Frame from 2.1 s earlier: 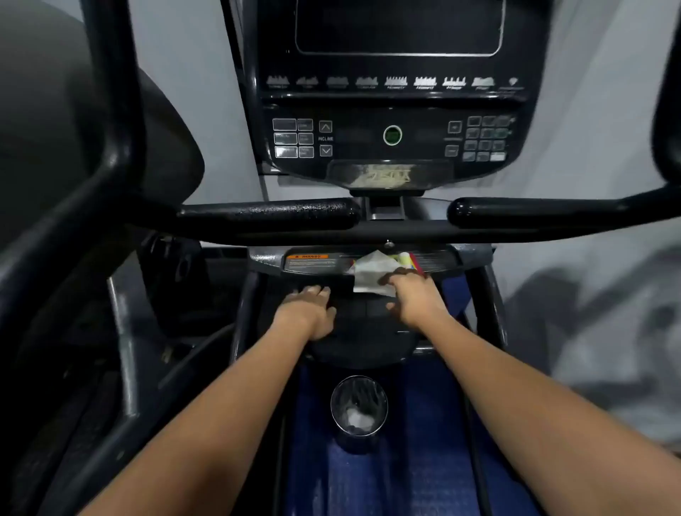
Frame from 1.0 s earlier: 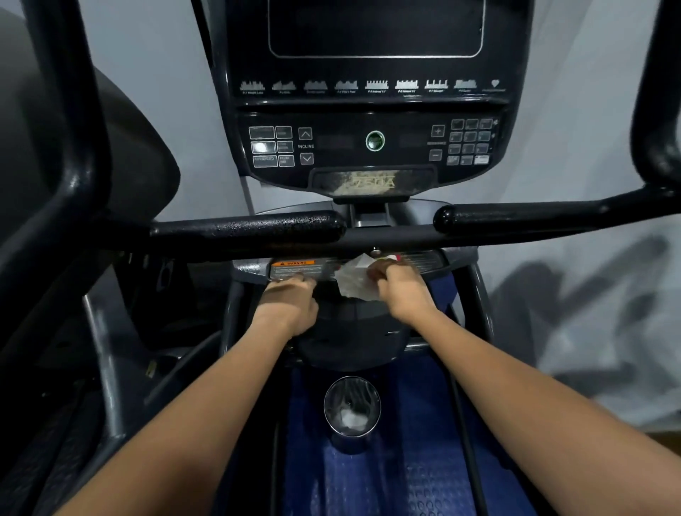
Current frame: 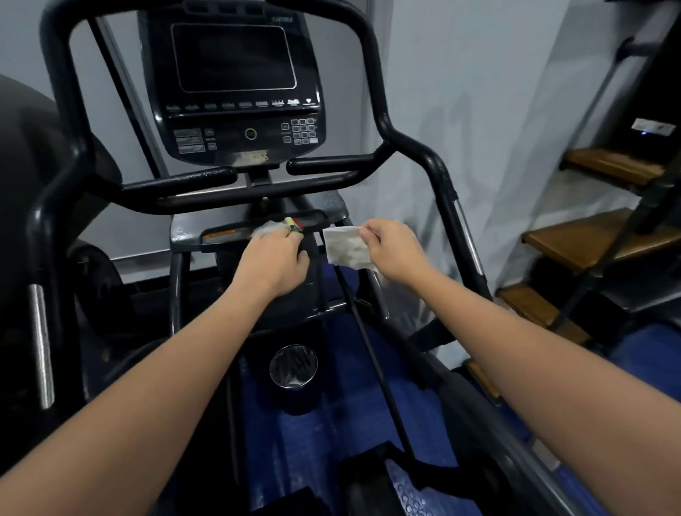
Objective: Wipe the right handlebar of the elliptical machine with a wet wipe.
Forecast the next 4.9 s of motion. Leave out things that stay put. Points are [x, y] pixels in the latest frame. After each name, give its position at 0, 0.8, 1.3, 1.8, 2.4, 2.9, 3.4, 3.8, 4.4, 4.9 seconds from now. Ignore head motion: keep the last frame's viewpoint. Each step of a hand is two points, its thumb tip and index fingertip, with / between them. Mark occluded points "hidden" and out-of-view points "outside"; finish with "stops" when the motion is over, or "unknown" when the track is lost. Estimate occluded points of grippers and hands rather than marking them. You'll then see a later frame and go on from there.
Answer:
white wet wipe: [347, 247] [576, 420] [635, 493] [656, 506] outside [652, 502] [662, 508] [650, 505] outside outside
left hand: [302, 249]/[294, 236] [511, 373]/[500, 350] [609, 460]/[601, 439] [652, 492]/[639, 468] [655, 510]/[654, 487] [637, 493]/[636, 467] [646, 510]/[645, 467] outside/[633, 494] outside outside
right hand: [365, 230]/[372, 248] [593, 398]/[607, 425] [649, 462]/[636, 465] outside/[674, 513] outside outside outside outside outside outside

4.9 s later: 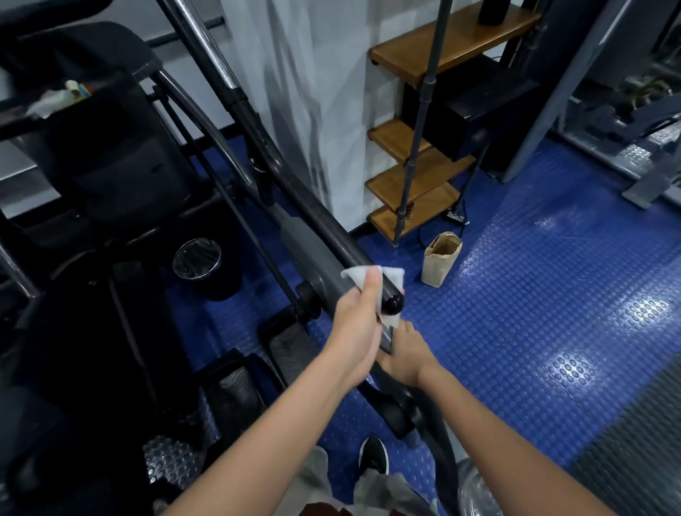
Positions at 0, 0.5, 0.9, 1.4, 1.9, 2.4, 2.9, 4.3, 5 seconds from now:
white wet wipe: [381, 285] [347, 235] [348, 229] [371, 263] [376, 274] [370, 268] [382, 283] [371, 286] [334, 236]
left hand: [377, 275]/[394, 286] [363, 250]/[328, 228] [333, 215]/[338, 230] [358, 251]/[364, 257] [367, 266]/[373, 267] [359, 264]/[367, 259] [381, 298]/[393, 281] [389, 281]/[393, 296] [350, 229]/[348, 244]

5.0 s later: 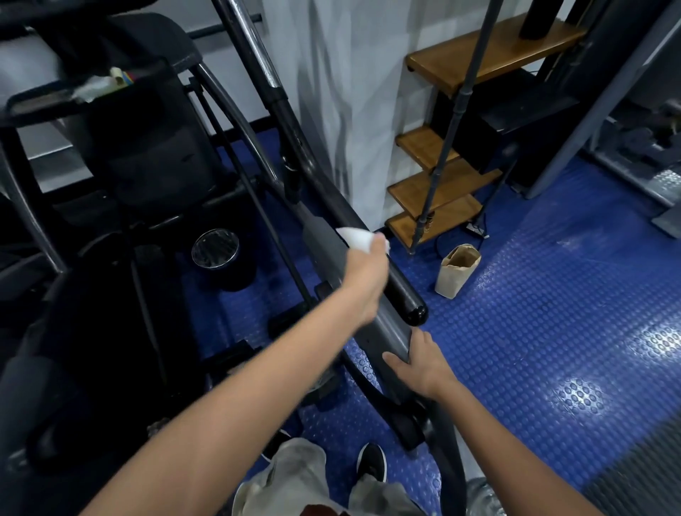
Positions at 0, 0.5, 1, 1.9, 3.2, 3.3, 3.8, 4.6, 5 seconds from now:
white wet wipe: [361, 239] [334, 204] [331, 176] hidden hidden hidden [323, 194] [310, 167] [307, 162]
left hand: [378, 234]/[373, 249] [352, 200]/[345, 212] [340, 177]/[317, 153] [283, 66]/[271, 75] [342, 170]/[327, 190] [350, 192]/[345, 212] [330, 184]/[327, 196] [327, 167]/[312, 180] [327, 155]/[312, 171]
right hand: [384, 352]/[409, 329] [391, 344]/[398, 333] [357, 245]/[374, 228] [317, 205]/[337, 206] [342, 238]/[355, 245] [343, 239]/[356, 246] [347, 246]/[356, 244] stops

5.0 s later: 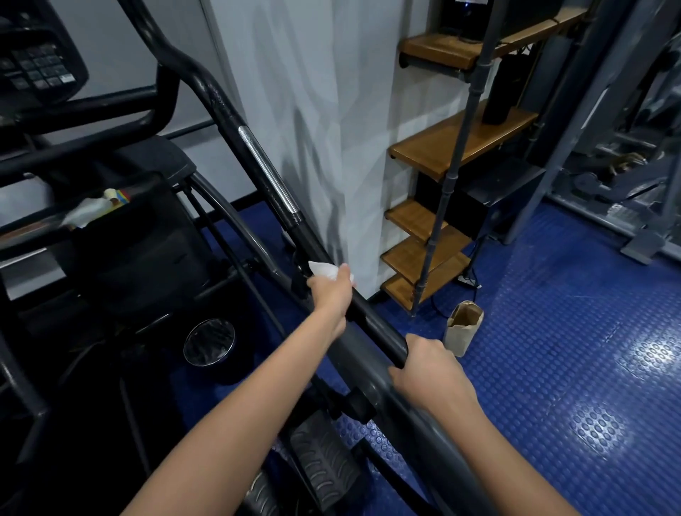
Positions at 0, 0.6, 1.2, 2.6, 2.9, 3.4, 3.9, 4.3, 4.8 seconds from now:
white wet wipe: [327, 271] [325, 270] [346, 293] [273, 161] [269, 161] [257, 145] [231, 90] [239, 107] [237, 112]
left hand: [348, 264]/[332, 279] [344, 269]/[332, 281] [366, 292]/[353, 308] [279, 160]/[259, 153] [273, 154]/[258, 150] [246, 131]/[236, 125] [235, 96]/[225, 69] [236, 93]/[235, 95] [218, 109]/[244, 94]
right hand: [391, 364]/[401, 359] [395, 366]/[401, 360] [394, 367]/[400, 361] [318, 282]/[327, 276] stops

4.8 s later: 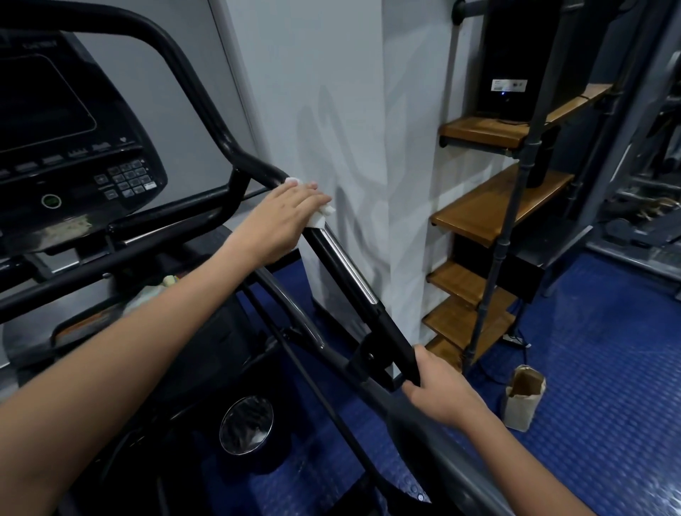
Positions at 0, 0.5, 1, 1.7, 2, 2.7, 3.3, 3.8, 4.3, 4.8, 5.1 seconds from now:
white wet wipe: [316, 211] [279, 174] [331, 238] [289, 182] [331, 249] [345, 264] [338, 249] [331, 245] [311, 211] [289, 183] [353, 276]
left hand: [299, 210]/[322, 195] [319, 196]/[305, 211] [360, 279]/[370, 260] [322, 216]/[310, 218] [368, 283]/[352, 287] [381, 305]/[362, 306] [370, 289]/[357, 287] [365, 283]/[353, 279] [348, 241]/[323, 250] [328, 210]/[304, 219] [371, 313]/[372, 296]
right hand: [404, 381]/[409, 369] [405, 383]/[409, 370] [409, 386]/[427, 377] stops

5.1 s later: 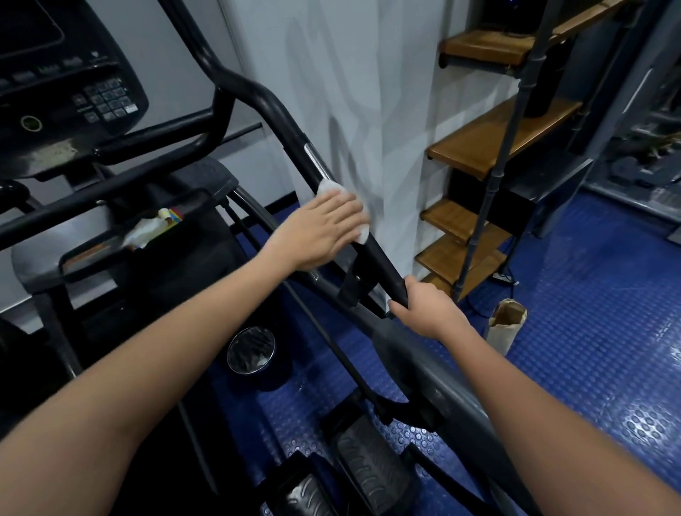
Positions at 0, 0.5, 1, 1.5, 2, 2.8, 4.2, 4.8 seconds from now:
white wet wipe: [338, 198] [340, 197] [284, 114] [284, 110] [301, 139] [275, 102] [304, 199] [316, 176]
left hand: [355, 233]/[357, 219] [366, 236]/[358, 232] [326, 150]/[306, 153] [322, 141]/[295, 155] [337, 175]/[321, 179] [293, 125]/[252, 107] [329, 186]/[349, 203] [318, 170]/[317, 186]

